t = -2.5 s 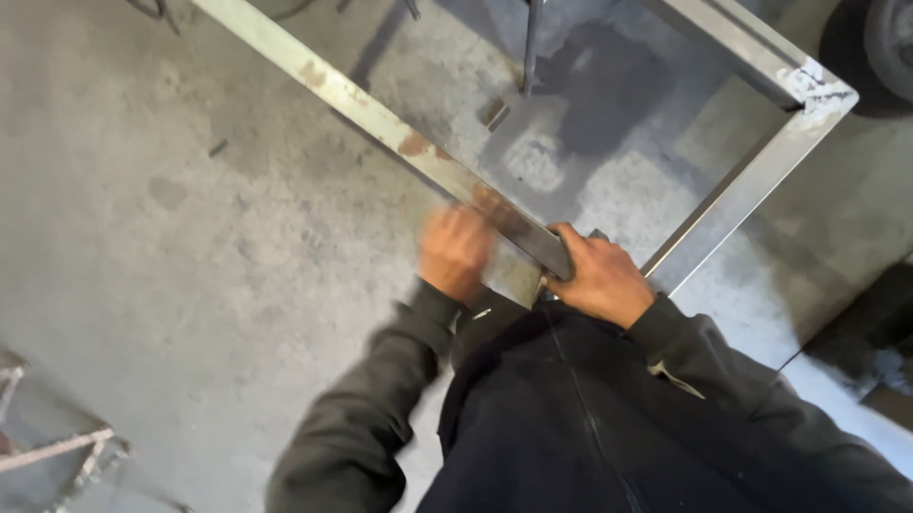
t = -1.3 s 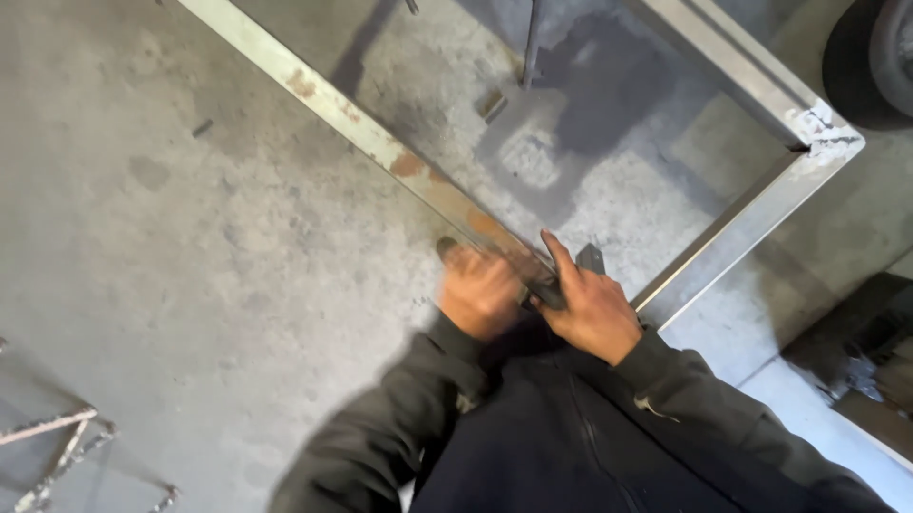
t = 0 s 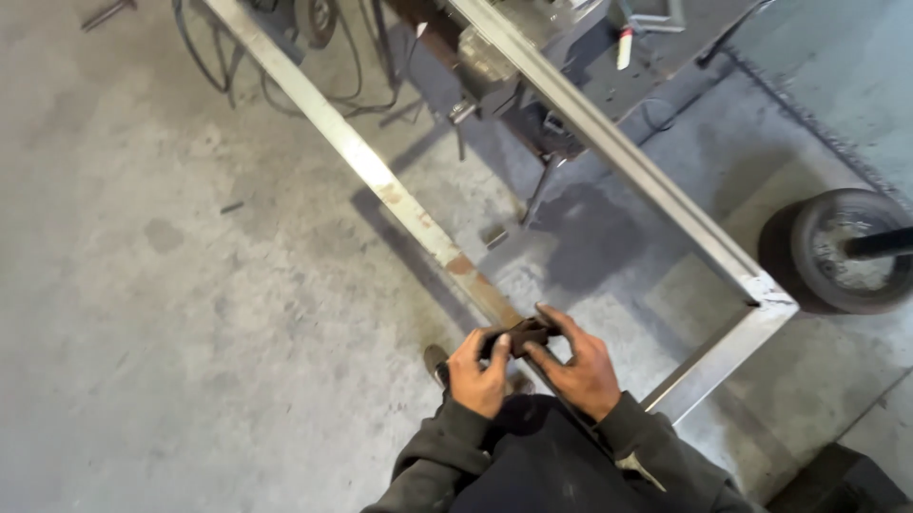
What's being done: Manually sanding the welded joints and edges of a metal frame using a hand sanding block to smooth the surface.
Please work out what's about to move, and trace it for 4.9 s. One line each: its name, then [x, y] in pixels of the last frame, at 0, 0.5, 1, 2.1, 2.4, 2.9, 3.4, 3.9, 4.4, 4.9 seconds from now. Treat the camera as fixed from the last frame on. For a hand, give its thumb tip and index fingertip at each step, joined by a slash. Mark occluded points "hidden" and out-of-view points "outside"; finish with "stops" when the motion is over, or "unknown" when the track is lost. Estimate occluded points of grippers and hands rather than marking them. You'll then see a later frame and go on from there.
dark reddish-brown sandpaper: [522, 338] [511, 310] [571, 364] [468, 300] [447, 331] [514, 394] [532, 419] [507, 392] [509, 380] [506, 381]
small pale grey sanding block: hidden outside outside [465, 245] [438, 270] [514, 353] [523, 417] [480, 394] [464, 343] [478, 344]
left hand: [507, 335]/[510, 337] [490, 308]/[496, 299] [578, 5]/outside [474, 277]/[478, 238] [449, 290]/[447, 257] [516, 379]/[512, 336] [523, 427]/[508, 384] [486, 398]/[478, 363] [493, 367]/[495, 303] [504, 355]/[497, 351]
right hand: [524, 350]/[535, 307] [513, 345]/[512, 335] [552, 381]/[591, 370] [496, 288]/[487, 274] [476, 322]/[475, 296] [534, 379]/[516, 353] [542, 426]/[537, 367] [520, 412]/[519, 350] [523, 402]/[527, 322] [519, 388]/[498, 382]

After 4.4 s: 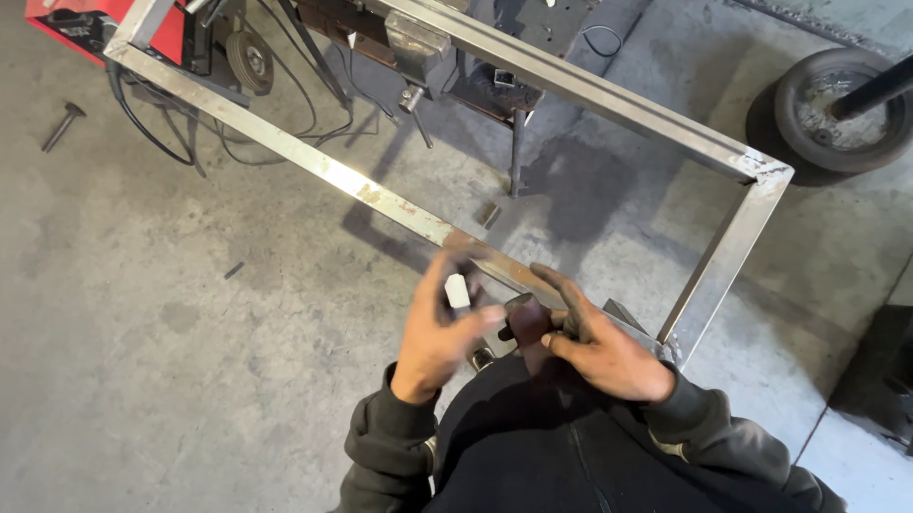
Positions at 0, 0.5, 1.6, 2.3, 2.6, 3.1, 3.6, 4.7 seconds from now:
dark reddish-brown sandpaper: [529, 331] [525, 330] [533, 307] [512, 250] [505, 249] [516, 257] [520, 287] [516, 278]
small pale grey sanding block: [459, 294] [478, 296] [481, 272] [523, 277] [533, 270] [524, 265] [519, 273] [510, 266]
left hand: [502, 316]/[488, 258] [514, 305]/[507, 305] [513, 271]/[501, 292] [533, 310]/[532, 250] [539, 296]/[541, 239] [534, 288]/[534, 260] [507, 281]/[512, 261] [519, 280]/[507, 267]
right hand: [549, 347]/[529, 270] [539, 333]/[518, 335] [544, 285]/[524, 318] [526, 270]/[516, 278] [534, 274]/[515, 281] [529, 295]/[512, 273] [524, 294]/[507, 290] [530, 290]/[503, 267]

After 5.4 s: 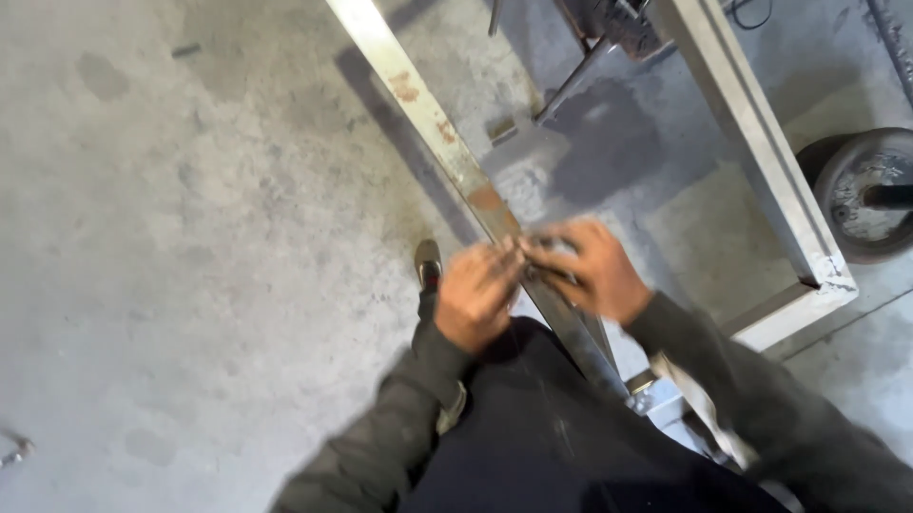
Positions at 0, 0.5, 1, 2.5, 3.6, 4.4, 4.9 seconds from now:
dark reddish-brown sandpaper: [522, 259] [488, 191] [484, 206] [534, 267] [575, 345] [582, 355] [534, 268]
left hand: [522, 273]/[526, 253] [483, 202]/[479, 184] [481, 212]/[483, 202] [524, 282]/[536, 266] [569, 371]/[568, 350] [579, 383]/[584, 359] [523, 287]/[535, 270]
right hand: [538, 274]/[521, 253] [502, 202]/[476, 184] [518, 213]/[487, 199] [557, 276]/[529, 263] [604, 357]/[576, 339] [604, 363]/[580, 354] [552, 276]/[532, 272]

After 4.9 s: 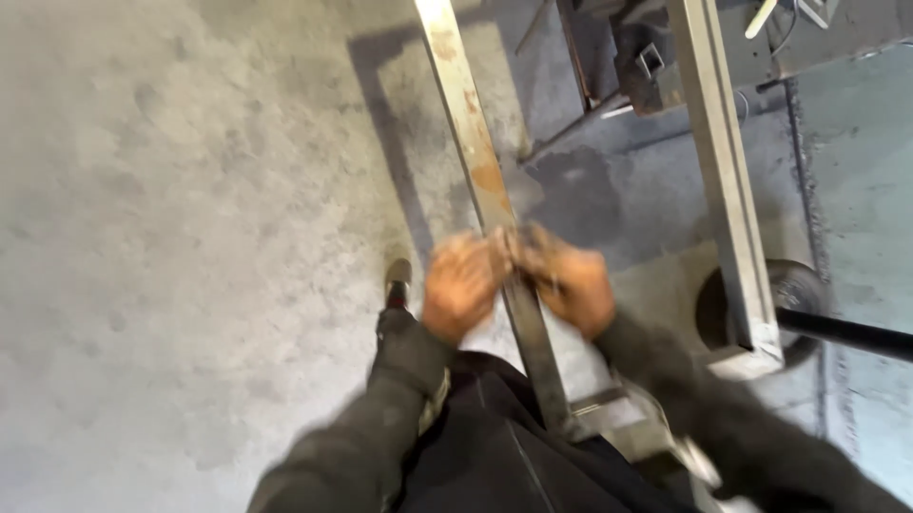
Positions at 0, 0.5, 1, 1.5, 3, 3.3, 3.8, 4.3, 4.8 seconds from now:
dark reddish-brown sandpaper: [514, 254] [494, 155] [496, 213] [514, 253] [495, 142] [540, 322] [517, 268] [494, 172] [470, 108]
left hand: [498, 269]/[514, 255] [489, 166]/[494, 148] [486, 225]/[493, 214] [503, 269]/[514, 253] [491, 148]/[496, 141] [530, 344]/[543, 327] [512, 275]/[515, 252] [501, 183]/[499, 166] [465, 128]/[472, 109]
right hand: [527, 269]/[511, 257] [507, 173]/[499, 150] [523, 236]/[501, 215] [531, 276]/[510, 250] [514, 154]/[498, 134] [563, 340]/[544, 323] [541, 285]/[526, 266] [494, 186]/[489, 163] [490, 122]/[475, 99]

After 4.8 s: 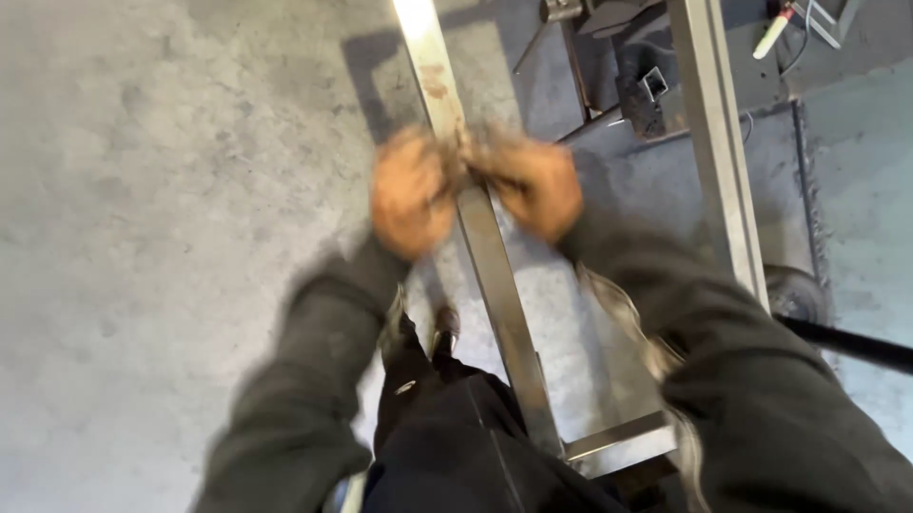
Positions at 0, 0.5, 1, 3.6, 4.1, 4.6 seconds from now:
dark reddish-brown sandpaper: [461, 161] [459, 160] [467, 142] outside outside [412, 20]
left hand: [455, 183]/[463, 165] [455, 181]/[455, 159] [468, 161]/[464, 144] [405, 30]/[408, 11] [403, 15]/[415, 2] [412, 56]/[423, 34]
right hand: [482, 171]/[466, 150] [493, 179]/[469, 150] [484, 160]/[475, 130] [424, 28]/outside [446, 40]/outside [430, 53]/[416, 18]

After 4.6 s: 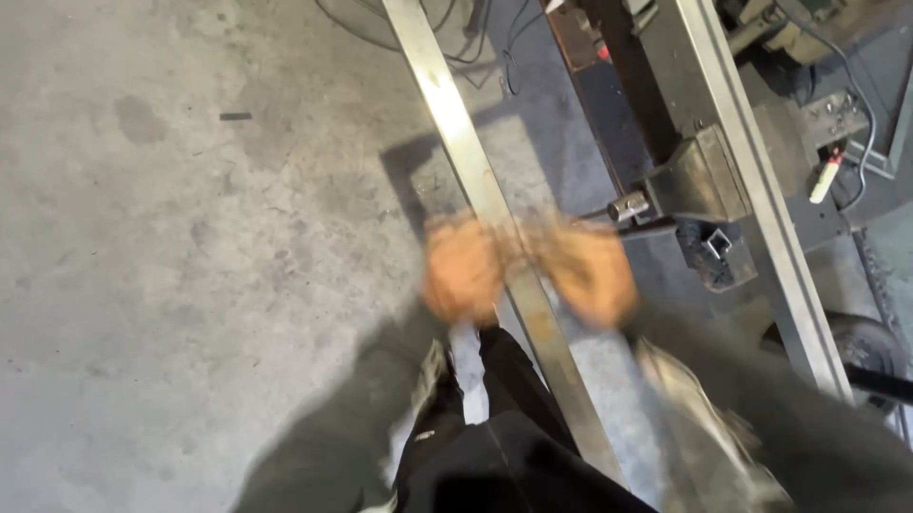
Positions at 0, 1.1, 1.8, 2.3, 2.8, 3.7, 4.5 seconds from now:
dark reddish-brown sandpaper: [516, 248] [514, 242] [581, 428] [581, 415] [571, 412] [563, 373] [555, 367]
left hand: [516, 274]/[529, 260] [523, 258]/[526, 247] [572, 430]/[582, 429] [568, 415]/[577, 412] [564, 418]/[570, 413] [557, 371]/[537, 344] [558, 359]/[528, 332]
right hand: [537, 279]/[524, 253] [530, 257]/[522, 237] [600, 435]/[581, 421] [586, 417]/[578, 403] [582, 419]/[565, 404] [566, 363]/[555, 355] [561, 351]/[551, 335]

